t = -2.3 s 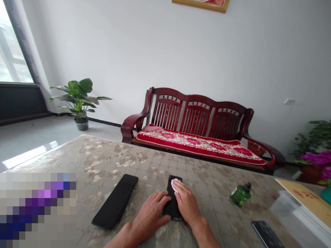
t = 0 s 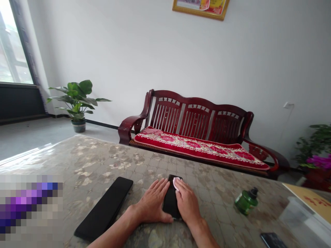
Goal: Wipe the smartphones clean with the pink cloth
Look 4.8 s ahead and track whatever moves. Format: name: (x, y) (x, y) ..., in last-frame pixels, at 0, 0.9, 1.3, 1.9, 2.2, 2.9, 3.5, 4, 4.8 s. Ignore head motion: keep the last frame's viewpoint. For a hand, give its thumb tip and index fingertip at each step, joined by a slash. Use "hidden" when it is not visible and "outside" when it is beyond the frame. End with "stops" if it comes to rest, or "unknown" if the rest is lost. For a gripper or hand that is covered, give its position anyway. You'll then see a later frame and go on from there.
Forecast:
rose-gold smartphone with black screen: (173, 196) (173, 197) (173, 196) (175, 197) (175, 196) (170, 188) (173, 190) stops
small pink cloth: (176, 183) (177, 183) (174, 186) (180, 183) (183, 185) (170, 182) (168, 186) (170, 184) (186, 176)
left hand: (171, 224)/(172, 184) (170, 224)/(171, 184) (170, 223)/(172, 184) (177, 226)/(172, 191) (177, 228)/(171, 189) (167, 199)/(171, 190) (169, 199)/(173, 198) (169, 198)/(173, 197) (168, 197)/(172, 190)
right hand: (179, 192)/(171, 180) (180, 192)/(172, 181) (178, 194)/(169, 184) (183, 189)/(178, 180) (185, 183)/(181, 180) (177, 193)/(169, 182) (176, 193)/(169, 183) (178, 191)/(170, 182) (190, 187)/(185, 175)

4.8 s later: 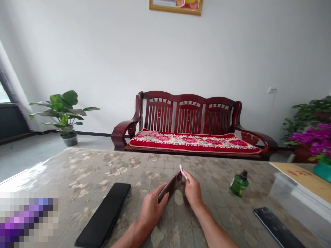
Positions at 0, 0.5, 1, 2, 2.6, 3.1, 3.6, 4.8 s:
rose-gold smartphone with black screen: (170, 187) (170, 191) (171, 191) (173, 189) (168, 217) stops
small pink cloth: (182, 171) (172, 179) (172, 182) (175, 179) (169, 208) (170, 210) (169, 199) (167, 206)
left hand: (166, 193)/(170, 186) (165, 194)/(165, 180) (169, 214)/(169, 185) (173, 207)/(173, 191) (163, 246)/(168, 223) (162, 242)/(167, 226) (163, 247)/(166, 228) (164, 247)/(168, 227)
right hand: (187, 180)/(181, 170) (179, 185)/(169, 176) (178, 186)/(168, 182) (178, 184)/(171, 177) (176, 219)/(166, 202) (173, 222)/(165, 205) (170, 209)/(165, 197) (169, 214)/(163, 203)

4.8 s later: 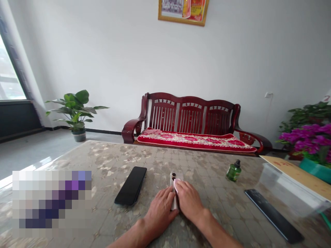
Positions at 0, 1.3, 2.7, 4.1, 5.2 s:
left hand: (176, 209)/(178, 197) (176, 211)/(175, 204) (175, 208)/(176, 203) (175, 208)/(177, 201) (178, 209)/(176, 210)

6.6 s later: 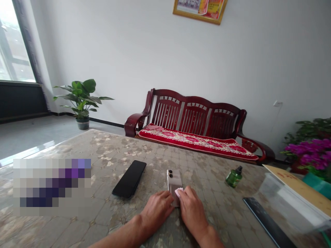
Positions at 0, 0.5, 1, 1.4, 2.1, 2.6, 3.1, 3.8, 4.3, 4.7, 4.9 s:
small pink cloth: (178, 192) (179, 191) (179, 191) (183, 188) (176, 188) (177, 182) (173, 180) (182, 184) (182, 185) (177, 187) (186, 184)
left hand: (173, 206)/(173, 208) (162, 197)/(172, 191) (170, 192)/(184, 185) (171, 195)/(174, 178) (167, 196)/(168, 186) (168, 196)/(168, 187) (168, 196)/(168, 187) (168, 196)/(168, 186) stops
right hand: (182, 195)/(177, 197) (181, 193)/(176, 195) (181, 194)/(176, 195) (186, 191)/(181, 191) (180, 189)/(175, 191) (180, 183)/(176, 186) (176, 181)/(173, 184) (186, 187)/(180, 186) (185, 188)/(179, 185) (182, 190)/(175, 186) (189, 188)/(184, 184)

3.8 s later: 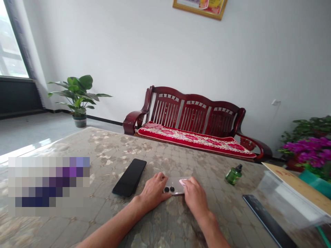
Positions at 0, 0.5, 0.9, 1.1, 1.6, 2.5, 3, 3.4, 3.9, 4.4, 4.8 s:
rose-gold smartphone with black screen: (177, 186) (177, 185) (178, 184) (177, 184) (177, 183) (175, 182) (177, 181) (181, 181) stops
small pink cloth: (183, 182) (183, 183) (178, 185) (187, 182) (187, 181) (183, 180) (181, 176) (192, 170) (189, 171) (184, 172) (195, 168)
left hand: (169, 194)/(168, 184) (170, 193)/(168, 183) (170, 192)/(168, 183) (170, 192)/(168, 183) (169, 192)/(168, 181) (168, 194)/(162, 180) (167, 193)/(168, 175) (168, 193)/(173, 177) (166, 193)/(174, 180) stops
right hand: (186, 185)/(180, 183) (186, 186)/(180, 183) (183, 188)/(176, 184) (190, 185)/(184, 182) (191, 185)/(185, 181) (186, 184)/(181, 181) (186, 180)/(180, 174) (197, 174)/(190, 169) (194, 177)/(186, 172) (186, 174)/(181, 172) (195, 167)/(193, 168)

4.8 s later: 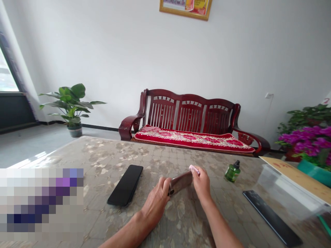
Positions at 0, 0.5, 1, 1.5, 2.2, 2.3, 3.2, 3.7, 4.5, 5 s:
rose-gold smartphone with black screen: (180, 183) (179, 183) (174, 184) (176, 188) stops
small pink cloth: (193, 169) (194, 174) (180, 178) (182, 177) (178, 180) (178, 180) (173, 176) (173, 172) (177, 177) (184, 175)
left hand: (165, 199)/(172, 183) (165, 196)/(170, 179) (168, 199)/(167, 182) (174, 205)/(173, 190) (172, 206)/(172, 198) (174, 206)/(173, 199) (176, 207)/(178, 196) (177, 207)/(176, 199) stops
right hand: (192, 168)/(191, 169) (192, 172)/(191, 175) (183, 179)/(178, 178) (184, 179)/(179, 177) (181, 181)/(176, 180) (181, 182)/(176, 181) (175, 176)/(174, 182) (175, 173)/(171, 175) (179, 177)/(177, 182) (185, 174)/(183, 179)

